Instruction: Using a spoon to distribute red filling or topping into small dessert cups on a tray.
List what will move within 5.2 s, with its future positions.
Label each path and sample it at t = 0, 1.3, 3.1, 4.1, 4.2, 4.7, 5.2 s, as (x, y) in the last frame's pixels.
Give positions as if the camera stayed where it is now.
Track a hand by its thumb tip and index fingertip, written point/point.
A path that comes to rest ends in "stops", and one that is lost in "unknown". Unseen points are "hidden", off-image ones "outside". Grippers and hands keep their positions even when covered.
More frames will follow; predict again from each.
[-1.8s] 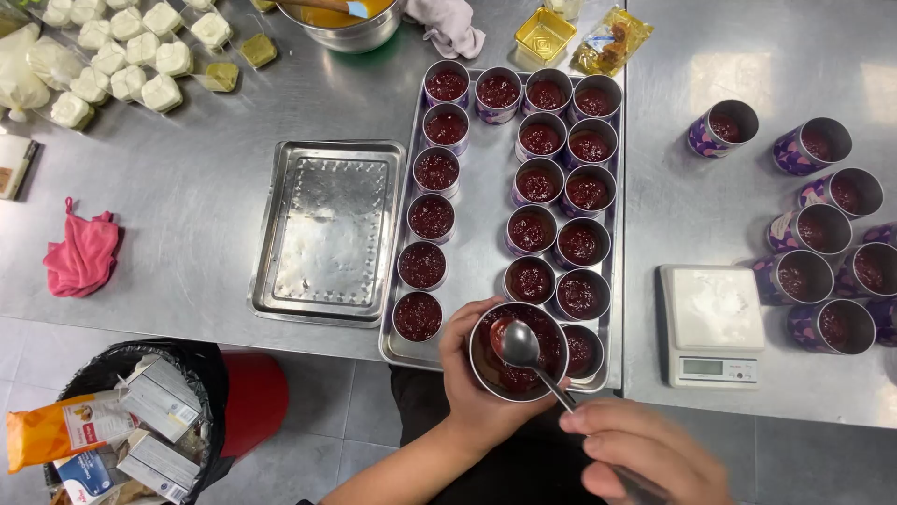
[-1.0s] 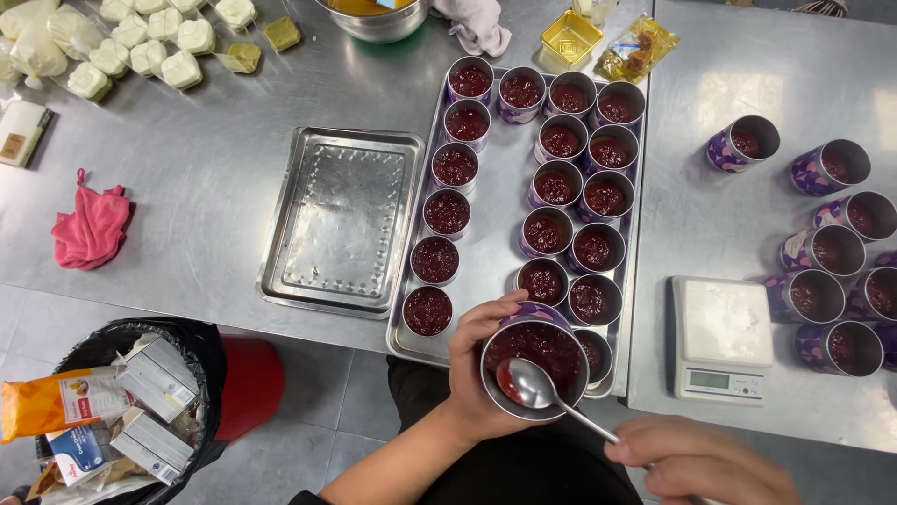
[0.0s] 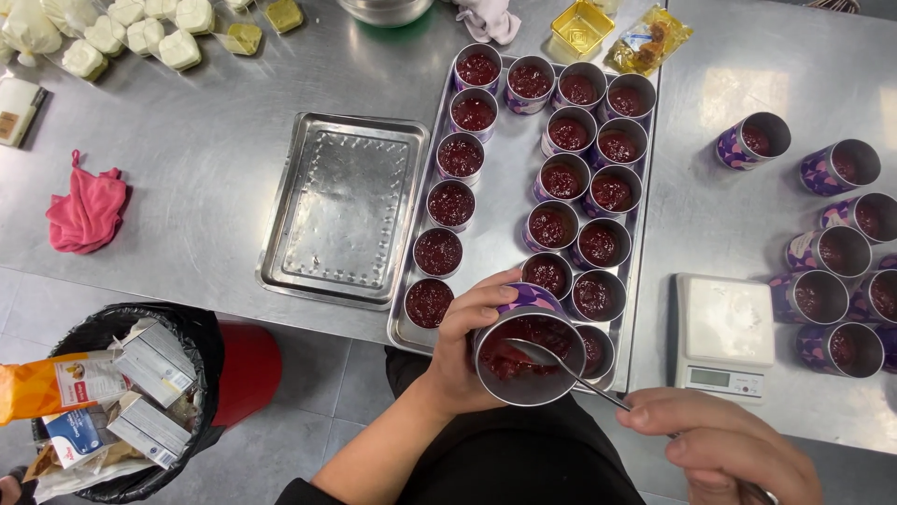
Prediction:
metal spoon: (591, 387) (601, 381) (746, 445) (751, 417) (728, 401) (594, 358) (606, 372)
purple dessert cup with red filling: (530, 353) (512, 344) (519, 146) (522, 120) stops
purple dessert cup with red filling: hidden hidden (531, 320) (527, 326) (527, 327) (522, 335) (552, 347)
left hand: (555, 387)/(496, 315) (536, 383)/(488, 295) (519, 183)/(524, 111) (532, 367)/(513, 297) (540, 360)/(516, 295) (538, 362)/(513, 292) (554, 379)/(557, 299)
right hand: (695, 440)/(674, 442) (704, 419)/(675, 413) outside (890, 489)/(827, 473) (856, 456)/(802, 446) (648, 384)/(632, 373) (673, 397)/(652, 385)

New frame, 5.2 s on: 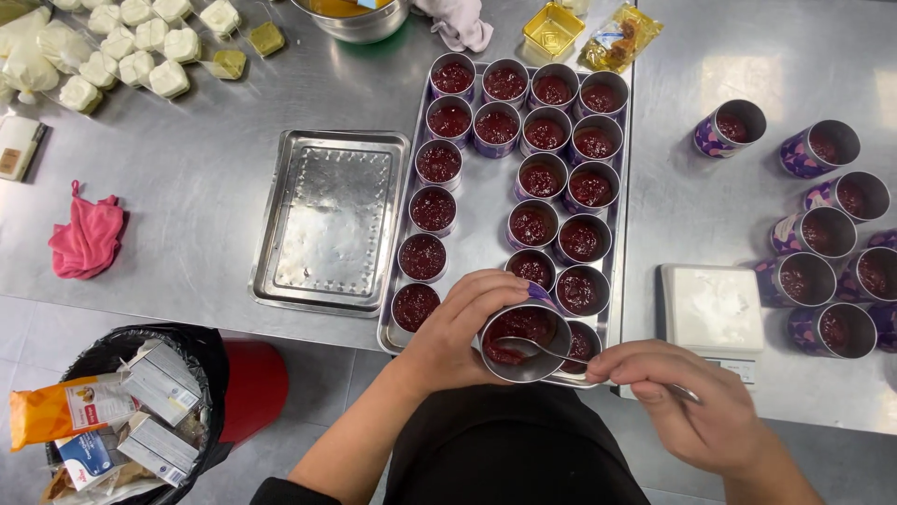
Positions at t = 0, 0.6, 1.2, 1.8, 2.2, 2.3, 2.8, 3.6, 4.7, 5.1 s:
metal spoon: (577, 361) (605, 372) (626, 362) (606, 367) (559, 365) (528, 359) (502, 362) (494, 339) (494, 362) (515, 360)
purple dessert cup with red filling: (526, 339) (539, 362) (543, 374) (530, 341) (496, 344) (480, 339) (453, 343) (452, 343) (487, 318) (489, 325)
left hand: (528, 370)/(523, 291) (509, 401)/(557, 311) (513, 426)/(560, 317) (485, 292)/(557, 277) (459, 278)/(527, 291) (446, 273)/(515, 292) (418, 268)/(489, 298) (434, 279)/(484, 313) (446, 275)/(497, 268) (457, 280)/(507, 272)
right hand: (641, 381)/(621, 371) (671, 380)/(655, 380) (734, 368)/(693, 361) (692, 390)/(666, 378) (635, 392)/(614, 379) (597, 393)/(579, 377) (567, 391)/(553, 375) (548, 351)/(535, 346) (506, 419)/(523, 397) (529, 419)/(540, 397)

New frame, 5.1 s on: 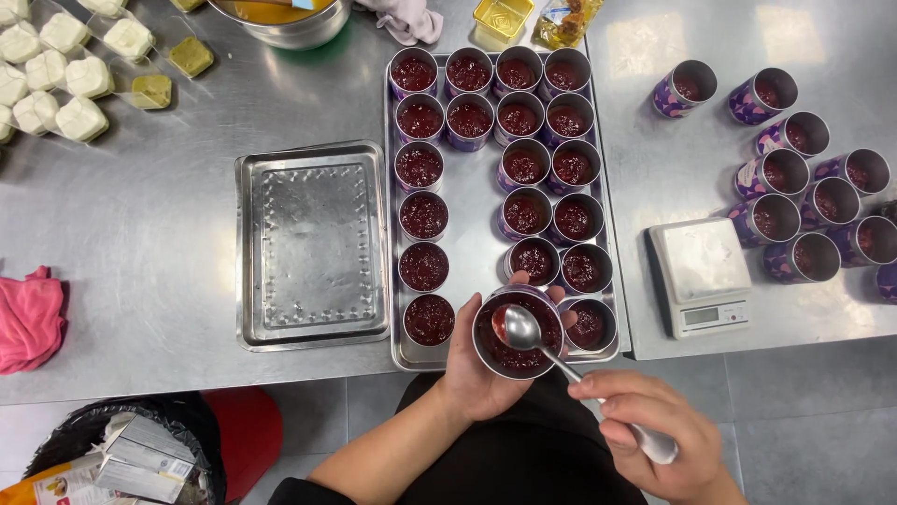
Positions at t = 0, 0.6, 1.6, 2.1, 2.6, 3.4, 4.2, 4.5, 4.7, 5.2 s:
metal spoon: (565, 368) (580, 379) (590, 366) (653, 332) (651, 318) (651, 313) (633, 329) (595, 336) (592, 337) (606, 344)
purple dessert cup with red filling: (517, 332) (528, 332) (531, 342) (514, 325) (500, 313) (469, 207) (472, 162) stops
purple dessert cup with red filling: (533, 261) (533, 261) (533, 261) (533, 261) (533, 261) (533, 261) (529, 289) (536, 299) (533, 304) (539, 308)
left hand: (479, 294)/(529, 276) (479, 291)/(526, 271) (485, 288)/(540, 277) (479, 301)/(532, 303) (473, 319)/(505, 325) (472, 268)/(464, 253) (554, 313)/(511, 257) (557, 325)/(512, 262) (552, 334)/(510, 266) (551, 346)/(523, 265)
right hand: (593, 425)/(600, 401) (642, 410)/(637, 393) (639, 403)/(631, 391) (761, 344)/(728, 343) (740, 329)/(714, 332) (735, 324)/(711, 321) (693, 346)/(681, 336) (635, 375)/(629, 364) (631, 401)/(626, 388) (674, 381)/(654, 367)

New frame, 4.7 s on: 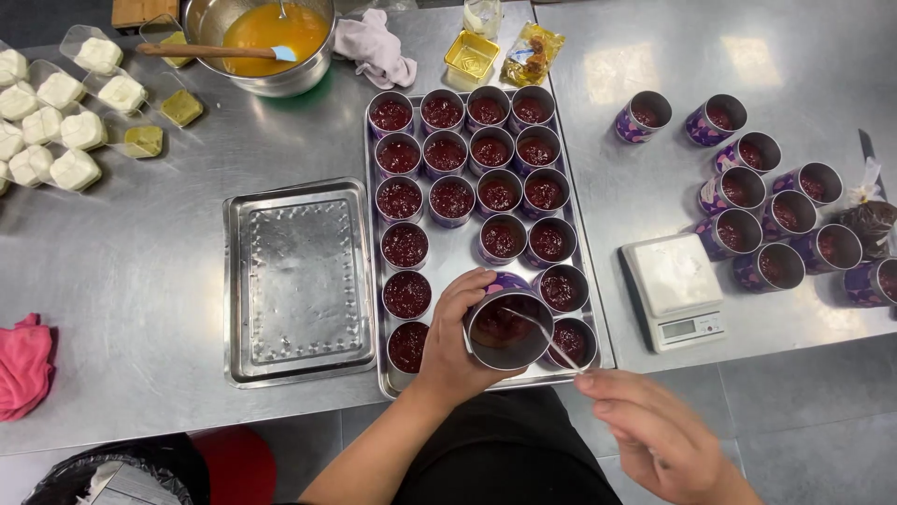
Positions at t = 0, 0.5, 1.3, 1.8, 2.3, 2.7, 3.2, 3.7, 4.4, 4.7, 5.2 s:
metal spoon: (563, 356) (576, 362) (570, 341) (496, 331) (553, 378) (535, 384) (549, 401) (550, 398) (564, 404) (558, 377) (591, 400)
purple dessert cup with red filling: (507, 328) (512, 332) (473, 328) (473, 316) (501, 340) (500, 347) (495, 354) (504, 365) (509, 344) (506, 342) (501, 339)
left hand: (530, 357)/(482, 293) (529, 369)/(492, 292) (467, 345)/(467, 292) (469, 315)/(467, 293) (532, 358)/(459, 300) (536, 370)/(457, 300) (536, 391)/(463, 301) (537, 396)/(473, 308) (530, 365)/(476, 307) (517, 358)/(484, 312) (514, 349)/(479, 318)
right hand: (605, 417)/(597, 405) (641, 395)/(621, 381) (648, 357)/(617, 351) (598, 361)/(585, 358) (588, 449)/(579, 416) (574, 461)/(565, 427) (593, 457)/(582, 438) (618, 448)/(608, 440) (586, 459)/(589, 439) (588, 428)/(581, 405) (639, 405)/(613, 397)

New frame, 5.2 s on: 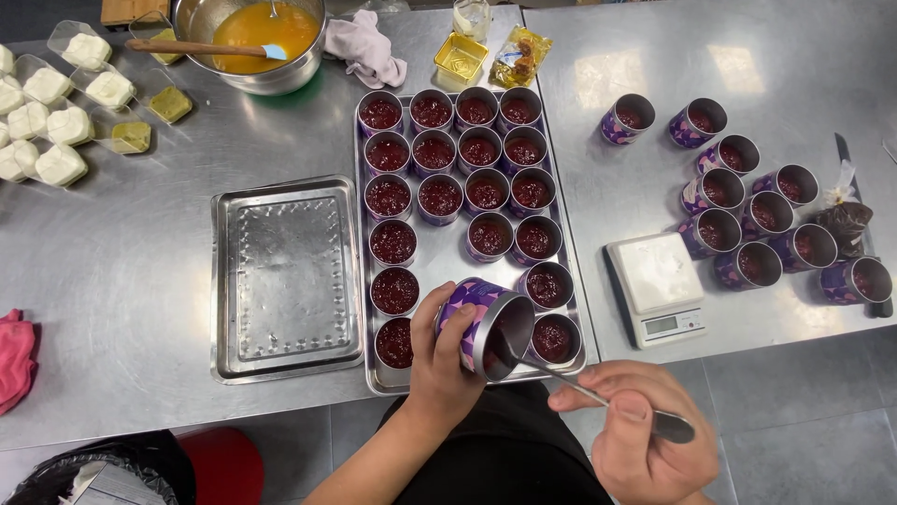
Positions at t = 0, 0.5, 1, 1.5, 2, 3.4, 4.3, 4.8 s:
metal spoon: (575, 384) (591, 355) (563, 345) (583, 370) (589, 376) (564, 384) (573, 390) (558, 391)
purple dessert cup with red filling: (491, 330) (485, 334) (502, 364) (502, 350) (503, 339) (510, 361) (510, 362) (511, 345)
left hand: (502, 341)/(470, 308) (513, 374)/(463, 287) (499, 416)/(501, 306) (516, 407)/(500, 298) (535, 375)/(469, 296) (514, 415)/(505, 303) (514, 413)/(507, 306) (523, 385)/(491, 297)
right hand: (619, 387)/(596, 382) (677, 381)/(645, 367) (625, 359)/(605, 352) (632, 415)/(626, 392) (653, 400)/(625, 377) (619, 422)/(623, 410) (611, 435)/(619, 416) (595, 441)/(593, 422)

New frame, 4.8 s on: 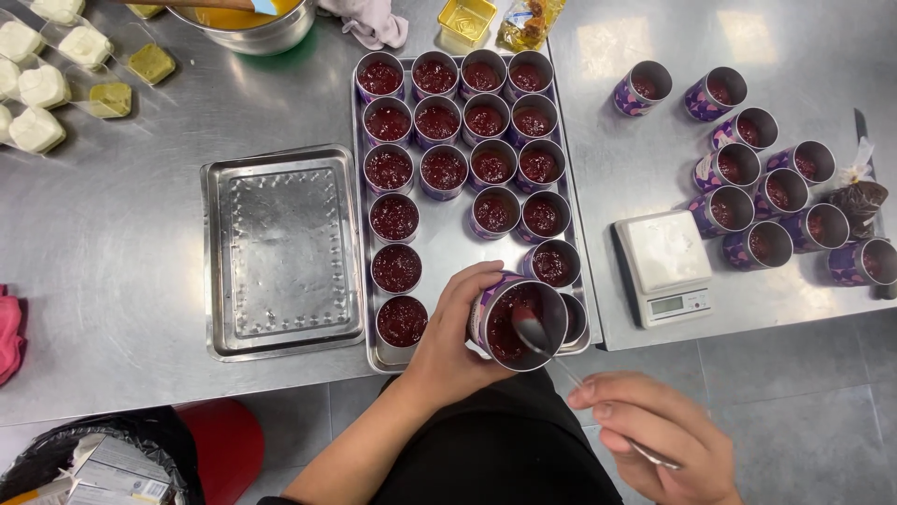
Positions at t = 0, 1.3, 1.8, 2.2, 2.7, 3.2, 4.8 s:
metal spoon: (572, 376) (546, 358) (614, 363) (580, 360) (623, 351) (679, 297) (666, 342)
purple dessert cup with red filling: (520, 324) (515, 314) (510, 321) (515, 311) (510, 313) (479, 312) (457, 213)
purple dessert cup with red filling: (573, 317) (573, 317) (573, 317) (573, 317) (573, 317) (573, 317) (592, 302)
left hand: (530, 365)/(501, 274) (527, 364)/(498, 271) (526, 365)/(499, 278) (531, 349)/(496, 279) (531, 347)/(479, 285) (497, 329)/(448, 300) (548, 324)/(521, 269)
right hand: (610, 429)/(608, 408) (549, 405)/(557, 387) (702, 419)/(668, 389) (619, 403)/(615, 389) (679, 351)/(660, 345) (765, 283)/(740, 295) (732, 345)/(710, 345)

